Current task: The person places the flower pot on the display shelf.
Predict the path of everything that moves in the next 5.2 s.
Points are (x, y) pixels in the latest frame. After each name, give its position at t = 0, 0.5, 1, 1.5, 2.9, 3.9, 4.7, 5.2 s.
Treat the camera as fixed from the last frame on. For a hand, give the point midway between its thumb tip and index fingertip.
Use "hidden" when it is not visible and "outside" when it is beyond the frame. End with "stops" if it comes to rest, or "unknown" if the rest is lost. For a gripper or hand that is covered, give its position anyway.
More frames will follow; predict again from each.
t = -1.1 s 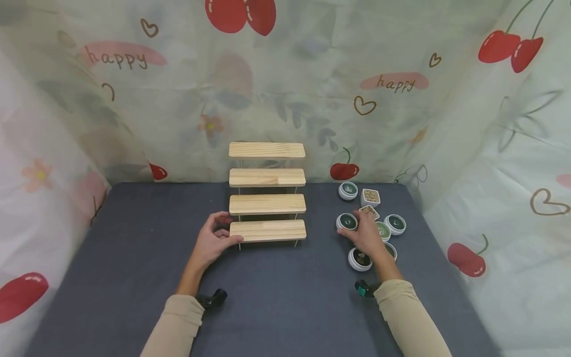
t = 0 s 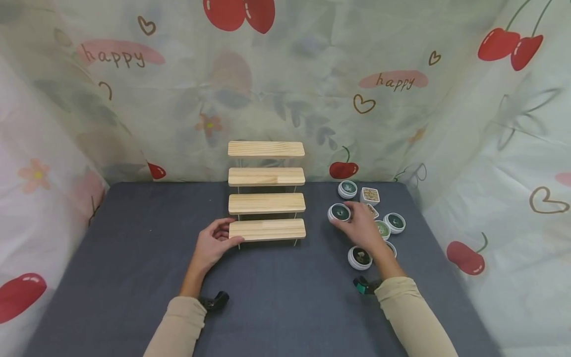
round white pot with dark green top: (339, 214) (324, 207) (286, 216) (263, 225) (248, 225) stops
right hand: (337, 210) (321, 205) (286, 214) (264, 223) (251, 223) (309, 216) (344, 225) (346, 238)

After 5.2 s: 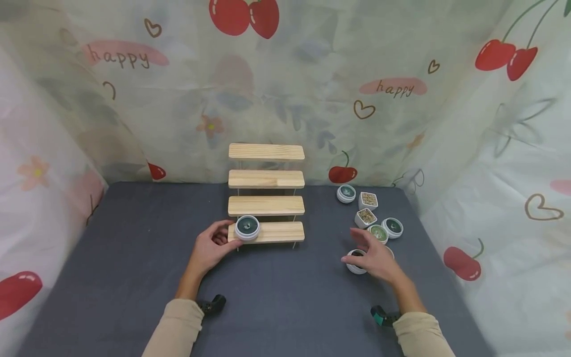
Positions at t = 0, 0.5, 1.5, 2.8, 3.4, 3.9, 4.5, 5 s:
round white pot with black top: (357, 261) (356, 260) (344, 251) (323, 231) (294, 222) (284, 226) stops
right hand: (345, 241) (343, 248) (332, 244) (314, 227) (291, 219) (282, 224) (279, 225) (288, 224)

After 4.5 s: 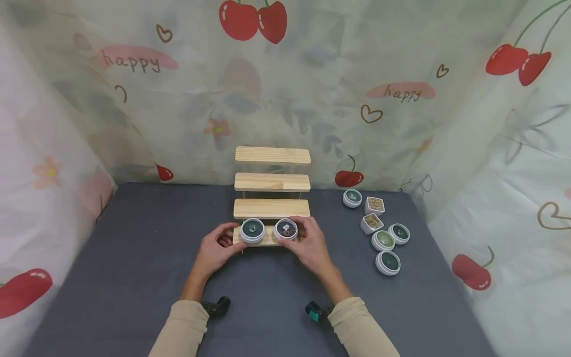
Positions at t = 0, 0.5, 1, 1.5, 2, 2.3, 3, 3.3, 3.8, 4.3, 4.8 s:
round white pot with dark green top: (388, 263) (388, 263) (388, 263) (388, 263) (388, 263) (387, 262) (388, 263) (388, 261) (372, 242) (334, 222) (308, 210)
right hand: (284, 228) (293, 227) (325, 223) (357, 227) (381, 243) (382, 250) (381, 253) (380, 252) (365, 234) (330, 218) (303, 208)

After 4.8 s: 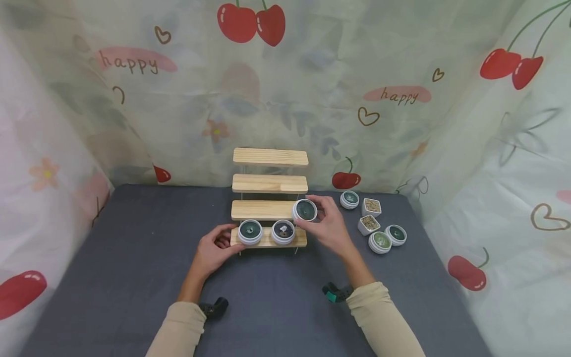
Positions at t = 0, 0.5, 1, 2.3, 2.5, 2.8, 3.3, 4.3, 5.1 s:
round white pot with dark green top: (305, 211) (272, 207) (254, 202) stops
right hand: (301, 209) (270, 204) (254, 201) (274, 196) (292, 199) (319, 204) (350, 212) (375, 233) (376, 238)

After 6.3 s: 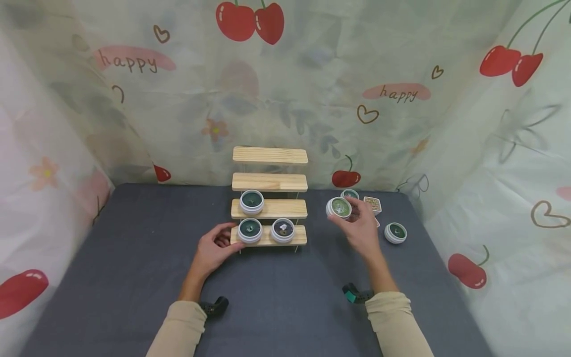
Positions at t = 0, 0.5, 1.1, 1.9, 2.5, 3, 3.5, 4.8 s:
round white pot with light green top: (339, 208) (304, 201) (287, 200) (285, 201) stops
square white pot with pebbles: (375, 223) (375, 223) (375, 223) (375, 223) (375, 223) (375, 223) (375, 223) (360, 211)
right hand: (335, 206) (302, 200) (286, 198) (291, 200) (331, 203) (353, 209) (359, 215) (356, 206)

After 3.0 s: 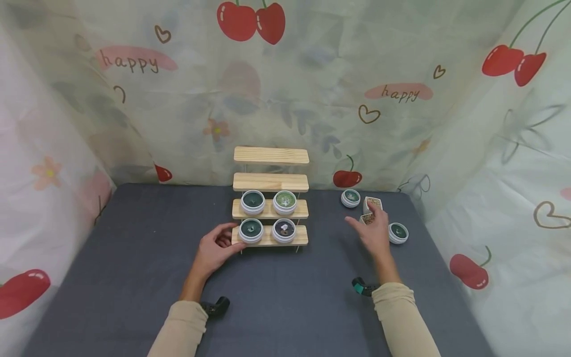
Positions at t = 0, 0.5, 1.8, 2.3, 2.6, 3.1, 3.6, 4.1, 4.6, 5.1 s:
square white pot with pebbles: (367, 220) (367, 220) (362, 211) (339, 190) (320, 184) (294, 175) (267, 172) (255, 172) stops
right hand: (355, 209) (360, 215) (357, 206) (335, 188) (317, 182) (293, 174) (270, 171) (260, 170) (257, 170) (266, 168)

